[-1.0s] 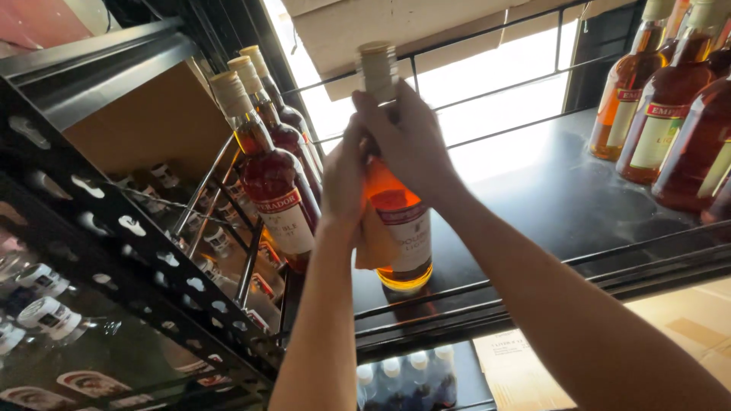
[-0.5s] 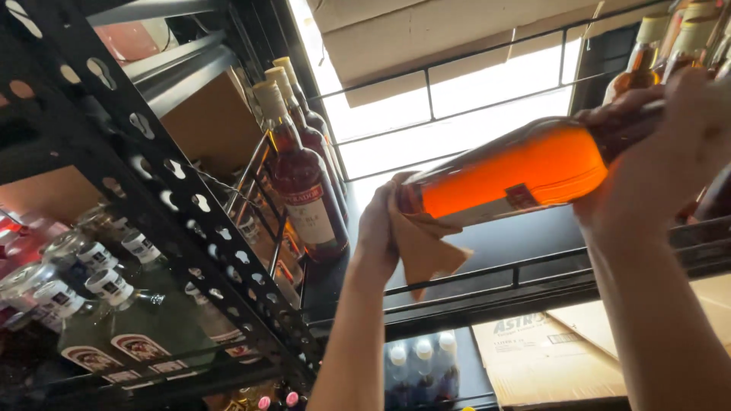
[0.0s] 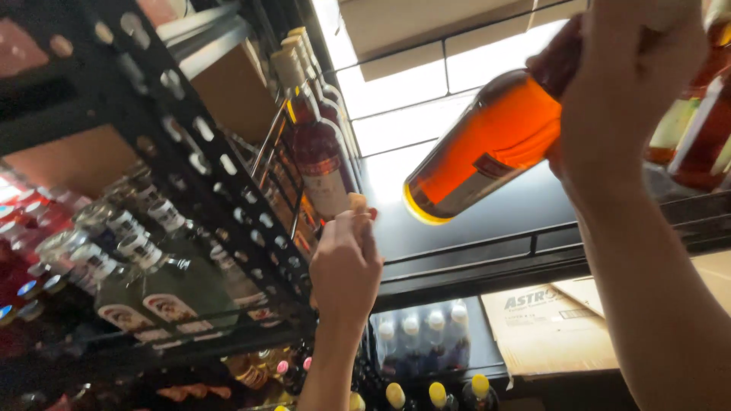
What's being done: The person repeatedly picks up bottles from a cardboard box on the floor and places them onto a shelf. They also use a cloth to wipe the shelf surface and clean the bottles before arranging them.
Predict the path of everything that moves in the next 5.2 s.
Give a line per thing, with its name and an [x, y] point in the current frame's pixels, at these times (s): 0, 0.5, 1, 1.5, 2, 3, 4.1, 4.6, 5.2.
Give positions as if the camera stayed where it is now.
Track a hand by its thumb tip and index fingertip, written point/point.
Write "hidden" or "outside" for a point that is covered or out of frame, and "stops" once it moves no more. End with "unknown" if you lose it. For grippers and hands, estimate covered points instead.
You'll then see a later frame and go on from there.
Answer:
Emperador brandy bottle: [500, 139] [371, 190] [339, 193] [330, 205] [315, 199] stops
orange cloth: [358, 205] [339, 260] [282, 323] [301, 326] [550, 278] hidden hidden hidden outside
left hand: [367, 222]/[364, 224] [371, 253]/[365, 256] [366, 254]/[356, 270] [381, 248]/[367, 265] [483, 187]/[489, 158] outside outside outside [663, 255]/[624, 268]
right hand: outside/[592, 30] [328, 85]/[348, 86] [280, 106]/[303, 114] [277, 113]/[298, 108] [514, 189]/[507, 153] outside outside outside/[255, 410] outside/[589, 326]

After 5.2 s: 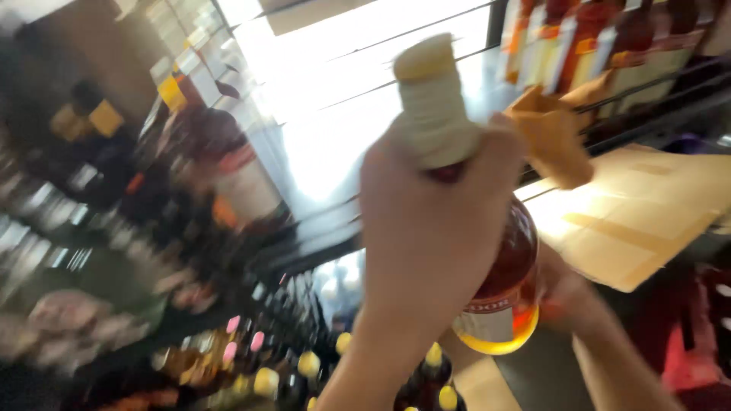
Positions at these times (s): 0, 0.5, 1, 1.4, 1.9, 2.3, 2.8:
orange cloth: [553, 132] [582, 92] outside outside [462, 66] [445, 66] [465, 40]
Emperador brandy bottle: [493, 263] outside [465, 9] [472, 4] outside outside outside
left hand: [506, 135]/[485, 158] outside outside/[428, 9] [443, 0]/[436, 17] outside outside/[414, 1] [409, 17]/[410, 28]
right hand: [519, 302]/[487, 239] [525, 116]/[529, 132] outside/[488, 11] [485, 43]/[469, 49] [432, 61]/[401, 79] [422, 52]/[393, 77] [431, 53]/[390, 82]

